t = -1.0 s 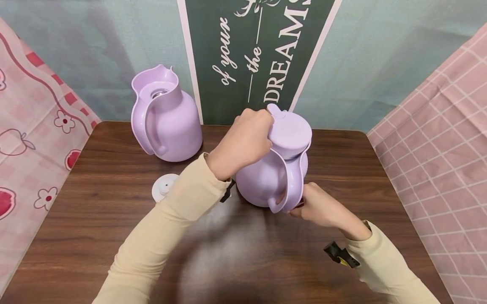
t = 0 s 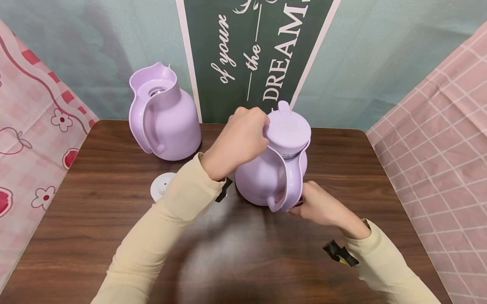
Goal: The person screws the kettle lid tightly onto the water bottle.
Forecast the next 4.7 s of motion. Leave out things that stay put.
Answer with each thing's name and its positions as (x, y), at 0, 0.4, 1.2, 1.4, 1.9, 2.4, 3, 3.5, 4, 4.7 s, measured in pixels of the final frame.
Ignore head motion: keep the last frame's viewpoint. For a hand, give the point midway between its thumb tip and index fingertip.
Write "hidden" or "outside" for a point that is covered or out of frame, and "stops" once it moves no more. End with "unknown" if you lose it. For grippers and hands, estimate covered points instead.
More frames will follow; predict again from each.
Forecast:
left hand: (264, 138) (264, 138) (264, 130) (265, 133) (265, 136) (263, 128) (263, 138) (261, 129) (262, 135) (260, 127)

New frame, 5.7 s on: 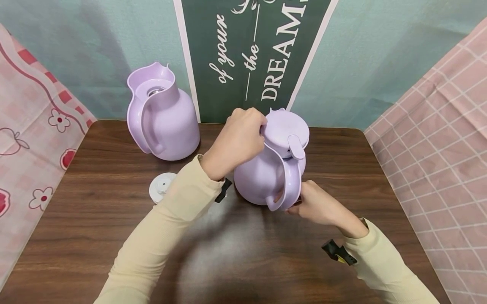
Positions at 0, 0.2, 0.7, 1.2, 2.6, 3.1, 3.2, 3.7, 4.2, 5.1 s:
left hand: (258, 134) (259, 132) (258, 129) (259, 137) (260, 135) (259, 125) (258, 122) (251, 122) (249, 140) (259, 123)

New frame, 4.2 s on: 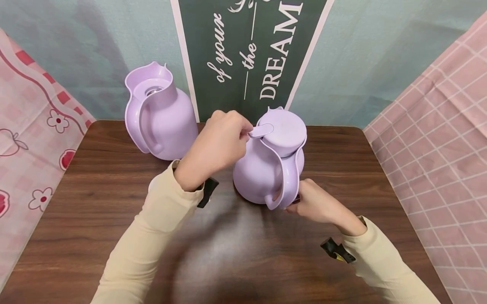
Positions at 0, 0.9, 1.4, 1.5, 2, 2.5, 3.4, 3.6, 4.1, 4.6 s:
left hand: (246, 139) (256, 122) (244, 127) (244, 130) (251, 134) (259, 128) (260, 129) (260, 130) (259, 125) (259, 130)

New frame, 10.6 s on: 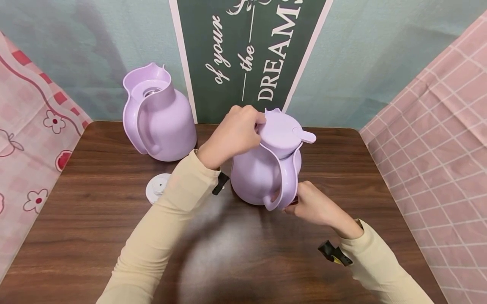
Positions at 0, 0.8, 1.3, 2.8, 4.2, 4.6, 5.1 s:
left hand: (254, 131) (258, 140) (257, 137) (264, 139) stops

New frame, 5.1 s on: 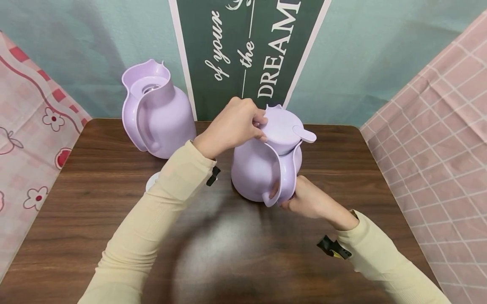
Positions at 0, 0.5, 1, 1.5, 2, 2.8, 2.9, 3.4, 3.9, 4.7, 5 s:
left hand: (266, 137) (272, 132) (267, 127) (269, 131) (269, 129) (270, 123) (270, 123) (270, 121) (268, 123) (240, 149) (241, 165)

